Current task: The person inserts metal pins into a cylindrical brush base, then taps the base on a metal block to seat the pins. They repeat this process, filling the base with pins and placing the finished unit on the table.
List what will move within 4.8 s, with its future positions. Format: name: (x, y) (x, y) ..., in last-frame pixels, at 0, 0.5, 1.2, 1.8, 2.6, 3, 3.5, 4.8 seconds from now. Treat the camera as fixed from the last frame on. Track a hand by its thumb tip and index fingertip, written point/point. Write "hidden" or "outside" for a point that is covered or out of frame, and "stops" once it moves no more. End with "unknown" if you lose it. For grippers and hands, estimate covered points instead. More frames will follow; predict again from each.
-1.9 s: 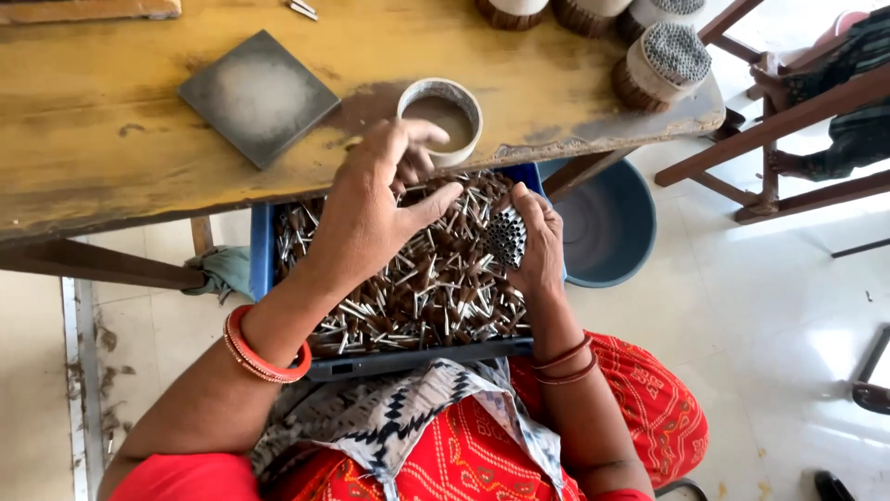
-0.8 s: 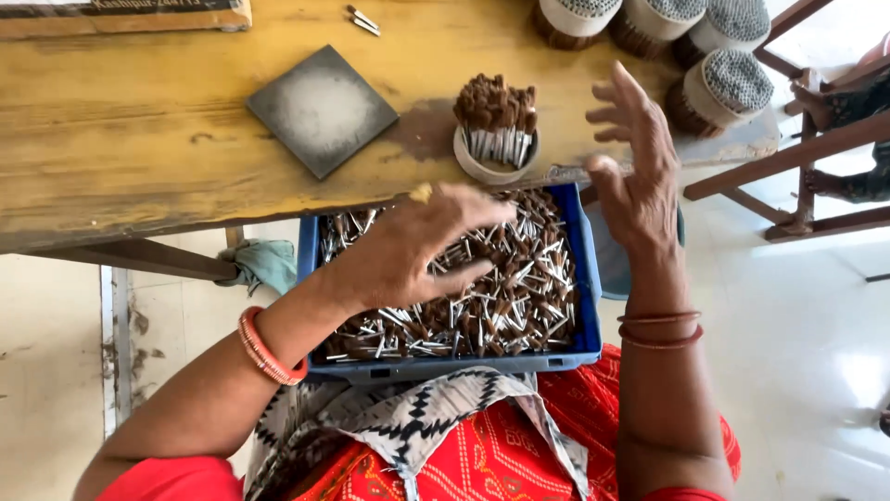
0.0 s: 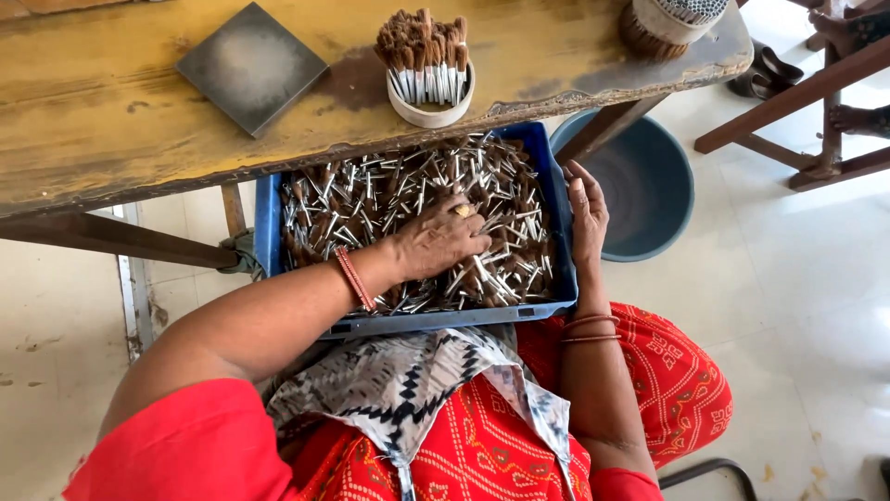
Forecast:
bunch of brown-bristled metal pins: (466, 223) (463, 211) (441, 180) (449, 203) (465, 202) (458, 206) (456, 199) (454, 212)
left hand: (465, 236)/(475, 240) (461, 238)/(453, 218) (463, 199)/(461, 194) (456, 181)/(473, 190) (469, 200)/(478, 204) (474, 232)/(477, 197) (474, 225)/(468, 208) (470, 241)/(476, 207)
right hand: (579, 182)/(572, 165) (521, 205)/(533, 153) (451, 217)/(454, 196) (470, 211)/(468, 195) (486, 208)/(484, 196) (435, 249)/(460, 172) (479, 212)/(465, 199) (429, 254)/(446, 170)

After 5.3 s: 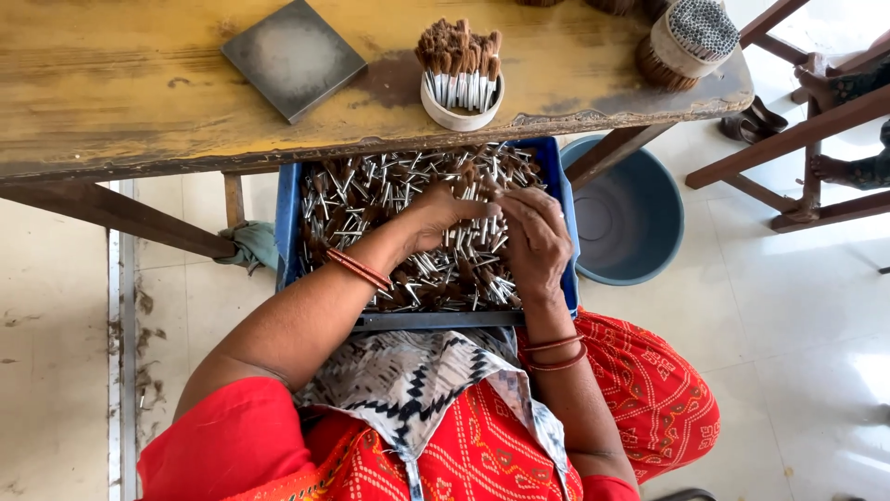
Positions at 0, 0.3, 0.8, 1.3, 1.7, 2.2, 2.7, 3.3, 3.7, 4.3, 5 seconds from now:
bunch of brown-bristled metal pins: (476, 195) (466, 200) (482, 192) (469, 187) (475, 208) (461, 186) (484, 199) (467, 175) (475, 186) (478, 180) (482, 196)
left hand: (490, 205)/(486, 193) (482, 203)/(488, 192) (485, 218)/(482, 197) (485, 181)/(495, 172) (491, 213)/(498, 188) (472, 166)/(479, 175) (494, 225)/(500, 190) (487, 186)/(492, 187) (484, 208)/(475, 185) (496, 183)/(500, 173) (501, 227)/(503, 190)
right hand: (499, 209)/(497, 195) (452, 232)/(473, 181) (485, 214)/(476, 195) (483, 217)/(485, 190) (458, 241)/(481, 169) (487, 217)/(483, 202) (462, 230)/(495, 160) (482, 211)/(482, 196) (478, 215)/(483, 198) (494, 207)/(503, 195) (501, 200)/(498, 183)

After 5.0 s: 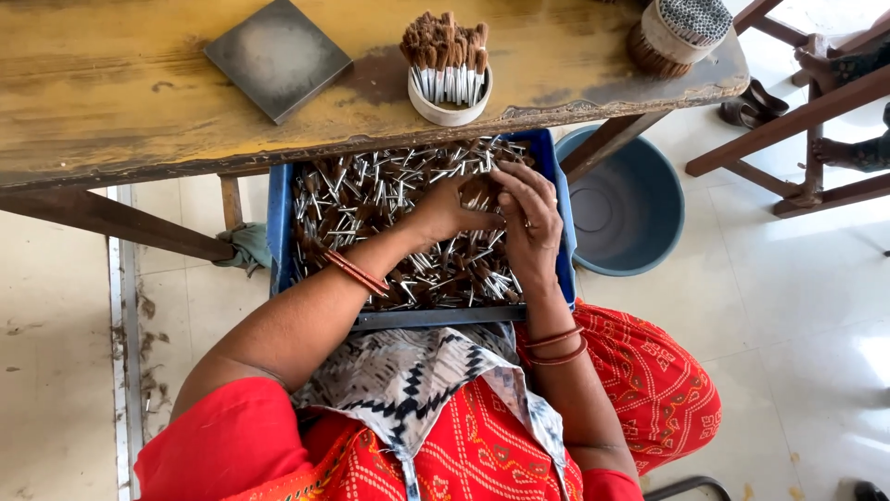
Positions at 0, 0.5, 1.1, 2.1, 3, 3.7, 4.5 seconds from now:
bunch of brown-bristled metal pins: (478, 193) (468, 185) (467, 214) (455, 169) (466, 208) (486, 207) (486, 211)
left hand: (498, 224)/(499, 187) (487, 186)/(487, 172) (489, 233)/(504, 204) (476, 172)/(481, 170) (488, 229)/(502, 194) (493, 231)/(505, 163) (487, 235)/(518, 163)
right hand: (496, 197)/(493, 180) (490, 204)/(497, 196) (450, 244)/(466, 176) (468, 223)/(458, 205) (450, 251)/(472, 167) (506, 194)/(505, 183) (509, 194)/(506, 187)

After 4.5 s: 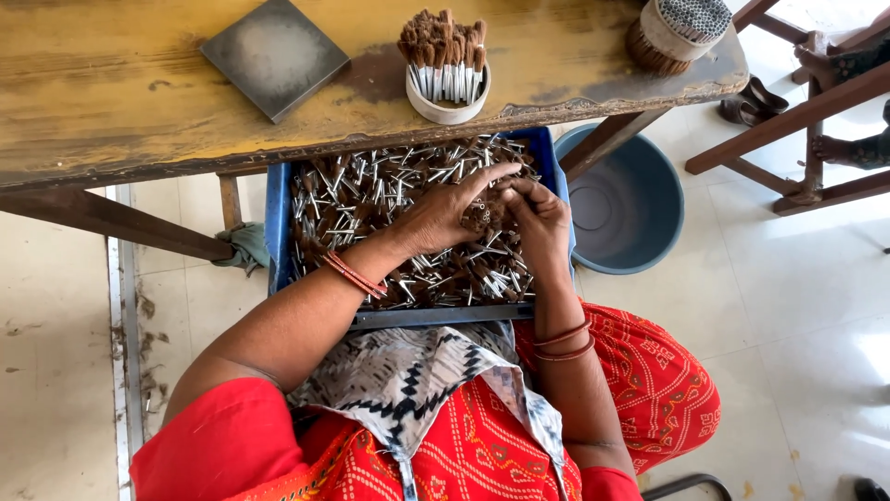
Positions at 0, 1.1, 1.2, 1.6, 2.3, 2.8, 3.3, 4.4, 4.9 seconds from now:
bunch of brown-bristled metal pins: (484, 210) (461, 173) (461, 174) (480, 189) (492, 220) (468, 194) (480, 194) (471, 178) (474, 186)
left hand: (486, 234)/(516, 162) (473, 173)/(483, 168) (477, 180)/(486, 174) (496, 221)/(496, 176) (493, 237)/(514, 155) (485, 198)/(491, 182) (486, 218)/(489, 165) (485, 206)/(489, 175) (489, 204)/(485, 179)
right hand: (506, 193)/(503, 185) (472, 225)/(455, 210) (473, 221)/(463, 209) (502, 191)/(507, 171) (503, 194)/(502, 187) (455, 223)/(480, 179) (481, 202)/(487, 184) (482, 209)/(489, 199) (480, 202)/(486, 180)

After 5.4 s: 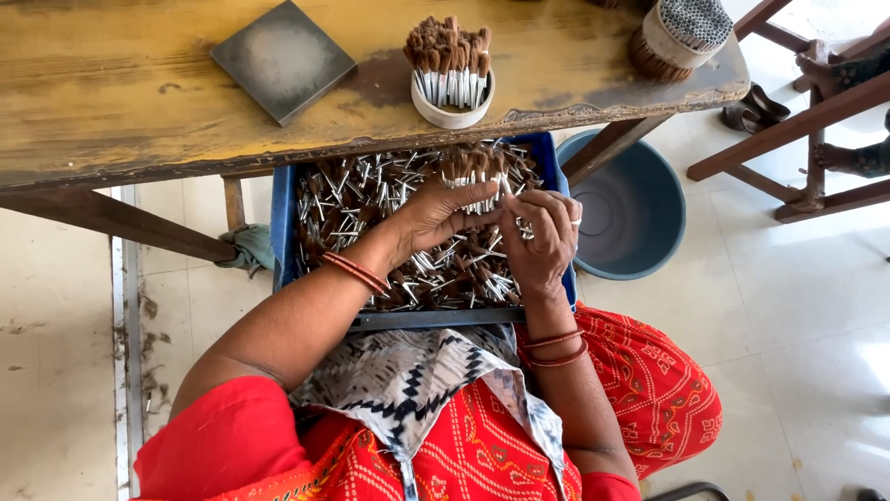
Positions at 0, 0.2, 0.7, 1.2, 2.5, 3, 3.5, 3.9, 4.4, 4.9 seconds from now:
bunch of brown-bristled metal pins: (470, 177) (470, 175) (476, 181) (488, 219) (467, 183) (468, 194) (474, 205) (472, 192) (491, 214) (479, 181)
left hand: (488, 189)/(496, 173) (488, 190)/(493, 172) (498, 209)/(496, 175) (494, 229)/(512, 151) (471, 197)/(473, 177) (489, 208)/(490, 181) (492, 228)/(506, 195) (484, 222)/(479, 175) (505, 227)/(512, 157) (499, 207)/(490, 157)
right hand: (495, 206)/(503, 204) (490, 210)/(493, 198) (498, 207)/(495, 184) (491, 205)/(494, 192) (470, 220)/(476, 208) (455, 230)/(485, 171) (454, 240)/(473, 168) (462, 229)/(482, 170) (511, 189)/(512, 183) (498, 197)/(507, 179)

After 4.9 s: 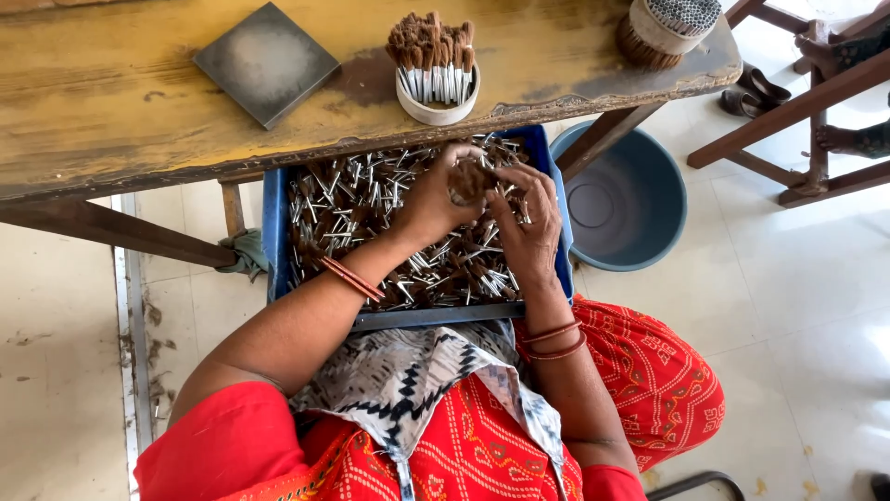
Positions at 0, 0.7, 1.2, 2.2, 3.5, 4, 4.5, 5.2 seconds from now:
bunch of brown-bristled metal pins: (470, 180) (482, 208) (480, 211) (457, 176) (499, 197) (449, 81) (432, 51) (453, 60)
left hand: (491, 205)/(481, 156) (481, 228)/(490, 144) (485, 233)/(497, 149) (475, 193)/(479, 177) (463, 245)/(455, 127) (441, 90)/outside (435, 86)/outside (407, 226)/(468, 214)
right hand: (488, 195)/(496, 177) (491, 194)/(489, 179) (489, 199)/(486, 188) (461, 215)/(484, 180) (489, 145)/(495, 158) (413, 36)/(426, 28) (392, 57)/outside (593, 155)/(594, 139)

